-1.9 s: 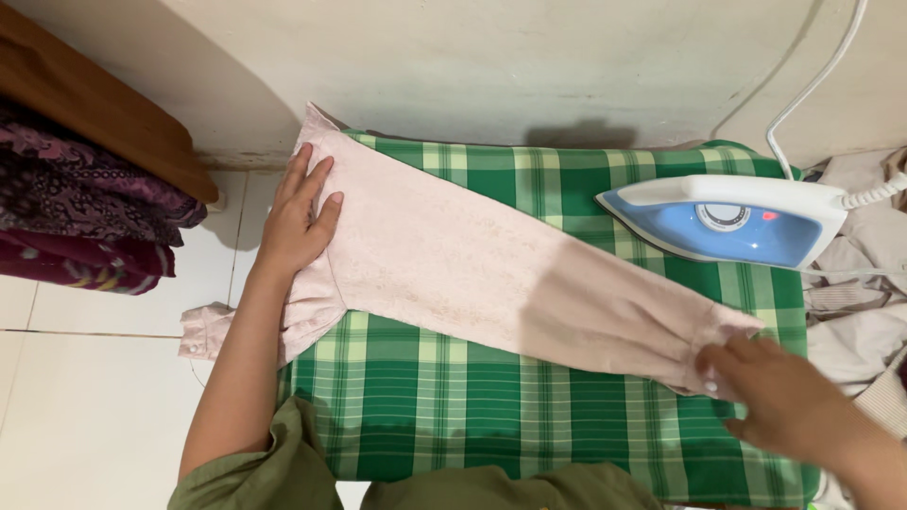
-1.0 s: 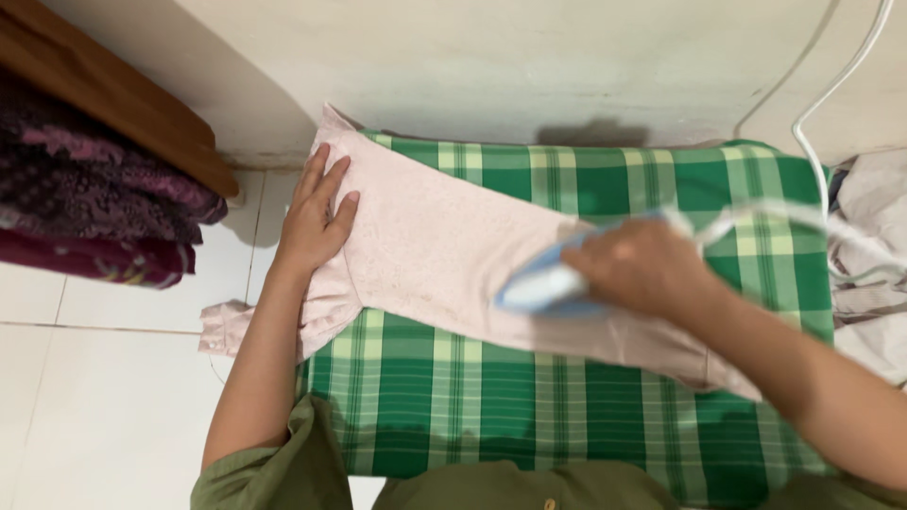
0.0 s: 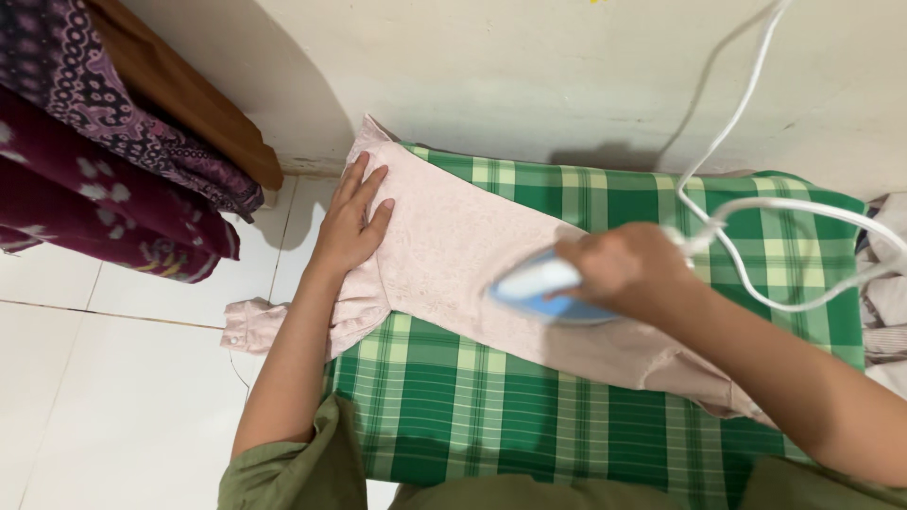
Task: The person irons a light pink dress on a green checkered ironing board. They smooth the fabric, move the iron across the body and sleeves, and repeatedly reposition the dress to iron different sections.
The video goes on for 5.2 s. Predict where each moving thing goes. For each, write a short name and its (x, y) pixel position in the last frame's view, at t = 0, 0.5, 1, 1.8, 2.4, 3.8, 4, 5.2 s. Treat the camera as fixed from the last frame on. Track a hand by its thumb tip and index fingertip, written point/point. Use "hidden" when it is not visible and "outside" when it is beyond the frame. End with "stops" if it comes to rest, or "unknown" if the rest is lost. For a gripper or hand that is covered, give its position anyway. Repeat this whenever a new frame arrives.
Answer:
blue and white iron: (584, 280) outside (906, 251) (885, 269) stops
light pink dress: (468, 262) (468, 262) (468, 262) (514, 280) (447, 263) (518, 158) (494, 221) (477, 282)
left hand: (389, 205)/(384, 170) (389, 203)/(385, 168) (390, 200)/(395, 158) (383, 189)/(393, 157) (326, 134)/(343, 160) (327, 154)/(346, 144) (321, 244)/(320, 212) (360, 395)/(339, 342)
right hand: (556, 304)/(577, 268) outside (834, 277)/(867, 259) (839, 314)/(880, 286) (637, 327)/(638, 310) (757, 195)/(764, 187) (746, 267)/(746, 250) (744, 203)/(764, 204)

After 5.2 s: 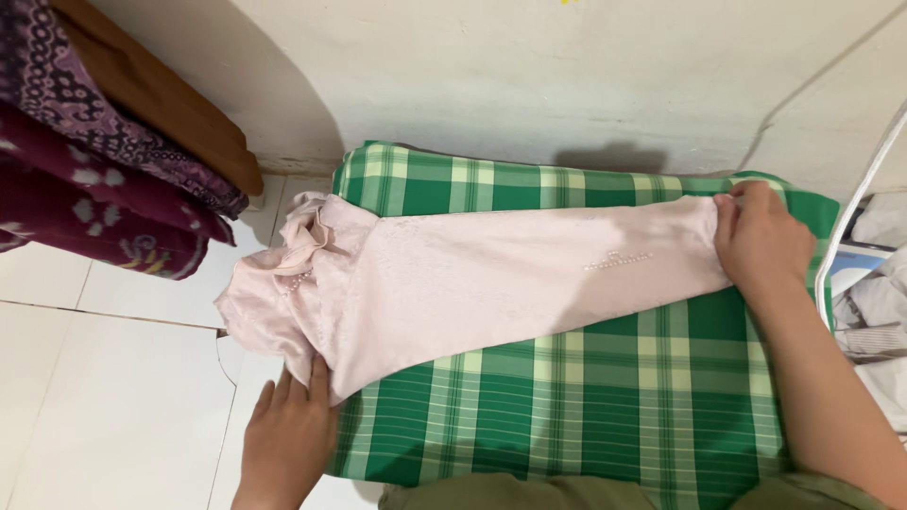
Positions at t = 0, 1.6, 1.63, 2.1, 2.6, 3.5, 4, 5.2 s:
blue and white iron: (855, 266) outside outside (718, 280) (590, 315) (468, 260) (463, 270) (444, 201)
left hand: (338, 396)/(316, 344) (527, 348)/(554, 285) (527, 346)/(552, 283) (475, 334)/(446, 253) (435, 354)/(389, 281) (438, 355)/(384, 281) (357, 366)/(337, 341) (308, 362)/(292, 352)
right hand: (720, 200)/(741, 200) outside outside (724, 321)/(687, 292) (554, 339)/(532, 285) (421, 242)/(435, 209) (415, 264)/(421, 225) (381, 194)/(409, 192)

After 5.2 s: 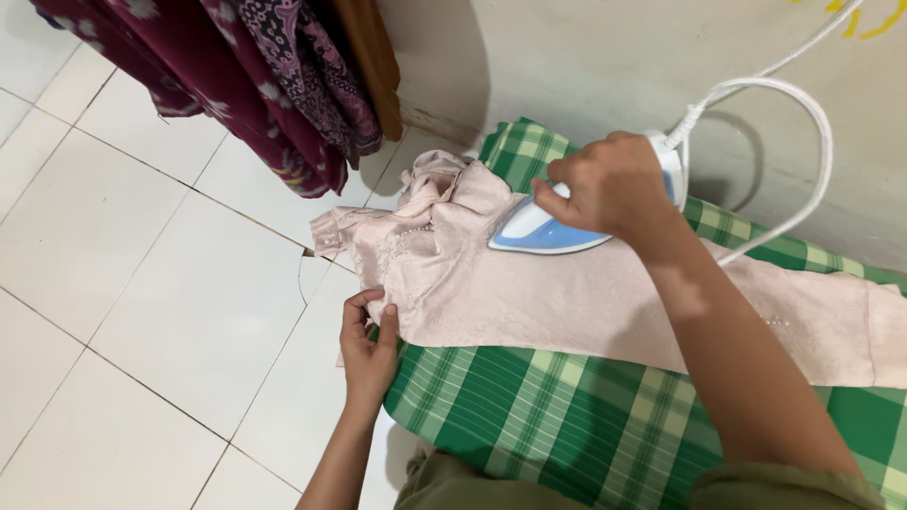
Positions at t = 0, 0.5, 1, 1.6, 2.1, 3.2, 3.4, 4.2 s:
blue and white iron: (588, 205) (514, 297) (583, 333) (656, 373) (646, 363) outside outside (899, 410)
light pink dress: (539, 283) (553, 283) (545, 275) (548, 285) (547, 283) (615, 287) stops
left hand: (394, 311)/(382, 296) (388, 310)/(377, 298) (390, 310)/(377, 299) (396, 312)/(382, 303) (389, 311)/(375, 303) (569, 314)/(572, 245) stops
right hand: (539, 178)/(561, 185) (451, 311)/(498, 316) (530, 316)/(559, 331) (613, 346)/(639, 359) (602, 339)/(622, 354) outside outside (885, 341)/outside

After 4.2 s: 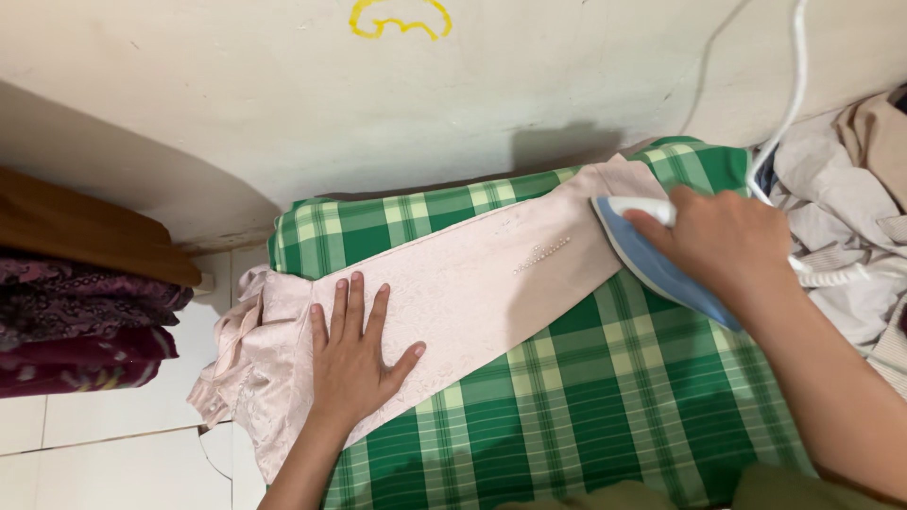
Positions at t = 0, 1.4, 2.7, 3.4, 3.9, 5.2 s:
blue and white iron: (673, 258) (487, 227) (532, 197) (687, 98) (822, 194) hidden
light pink dress: (425, 309) (425, 309) (425, 309) (425, 309) (425, 309) (384, 327)
left hand: (422, 346)/(382, 287) (422, 344)/(356, 286) (419, 345)/(353, 287) (418, 344)/(353, 286) (414, 344)/(351, 284) (266, 475)/(268, 434)
right hand: (629, 216)/(682, 214) (452, 265)/(470, 224) (477, 213)/(522, 179) (703, 90)/(712, 88) (793, 232)/(823, 207) (623, 230)/(629, 213)

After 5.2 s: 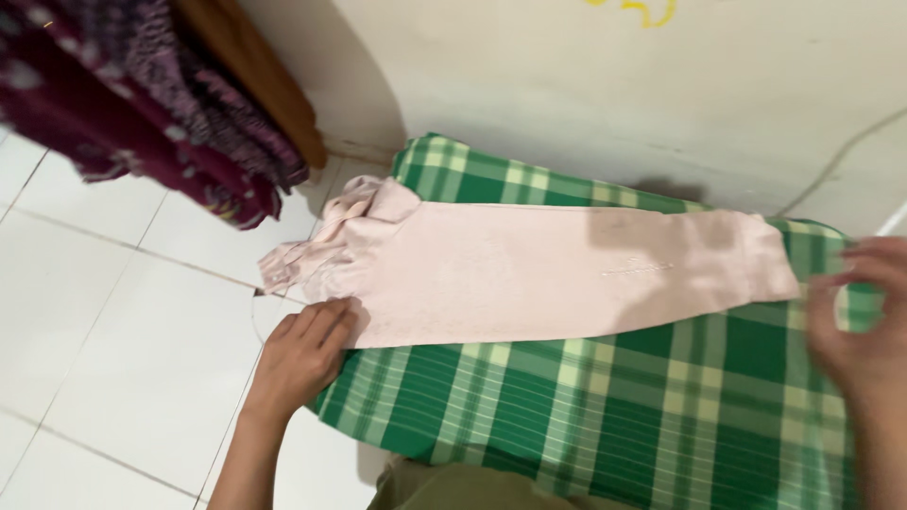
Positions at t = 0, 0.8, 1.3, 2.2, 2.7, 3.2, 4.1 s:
light pink dress: (489, 272) (420, 120) (515, 293) (529, 290) (644, 127) (646, 266) (620, 265)
left hand: (332, 347)/(349, 314) (290, 112)/(294, 91) (503, 446)/(512, 420) (561, 292)/(635, 256) (690, 50)/(692, 16) (571, 79)/(550, 46) (394, 123)/(364, 105)
right hand: (767, 288)/(787, 274) (822, 177)/(825, 154) (745, 259)/(740, 228) (648, 336)/(669, 319) (415, 256)/(416, 221) (823, 241)/(819, 219) (818, 170)/(782, 164)

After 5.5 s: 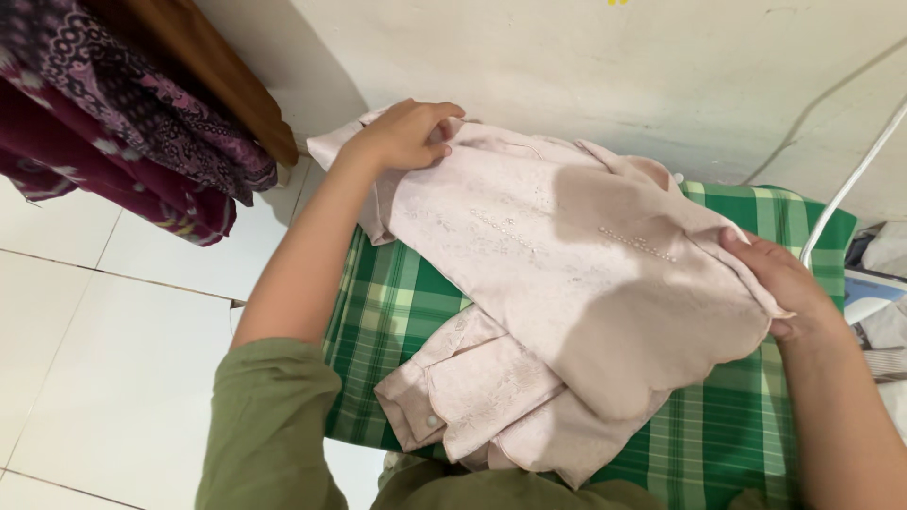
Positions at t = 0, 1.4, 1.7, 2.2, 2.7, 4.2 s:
light pink dress: (560, 276) (565, 161) (576, 151) (568, 164) (593, 171) (563, 288)
left hand: (443, 151)/(460, 117) (433, 134)/(433, 116) (455, 188)/(446, 149) (428, 216)/(444, 194) (378, 198)/(383, 184) (416, 152)/(385, 150)
right hand: (731, 232)/(701, 236) (707, 194)/(696, 142) (836, 109)/(799, 116) (757, 136)/(749, 155) (830, 161)/(818, 160) (737, 236)/(716, 224)

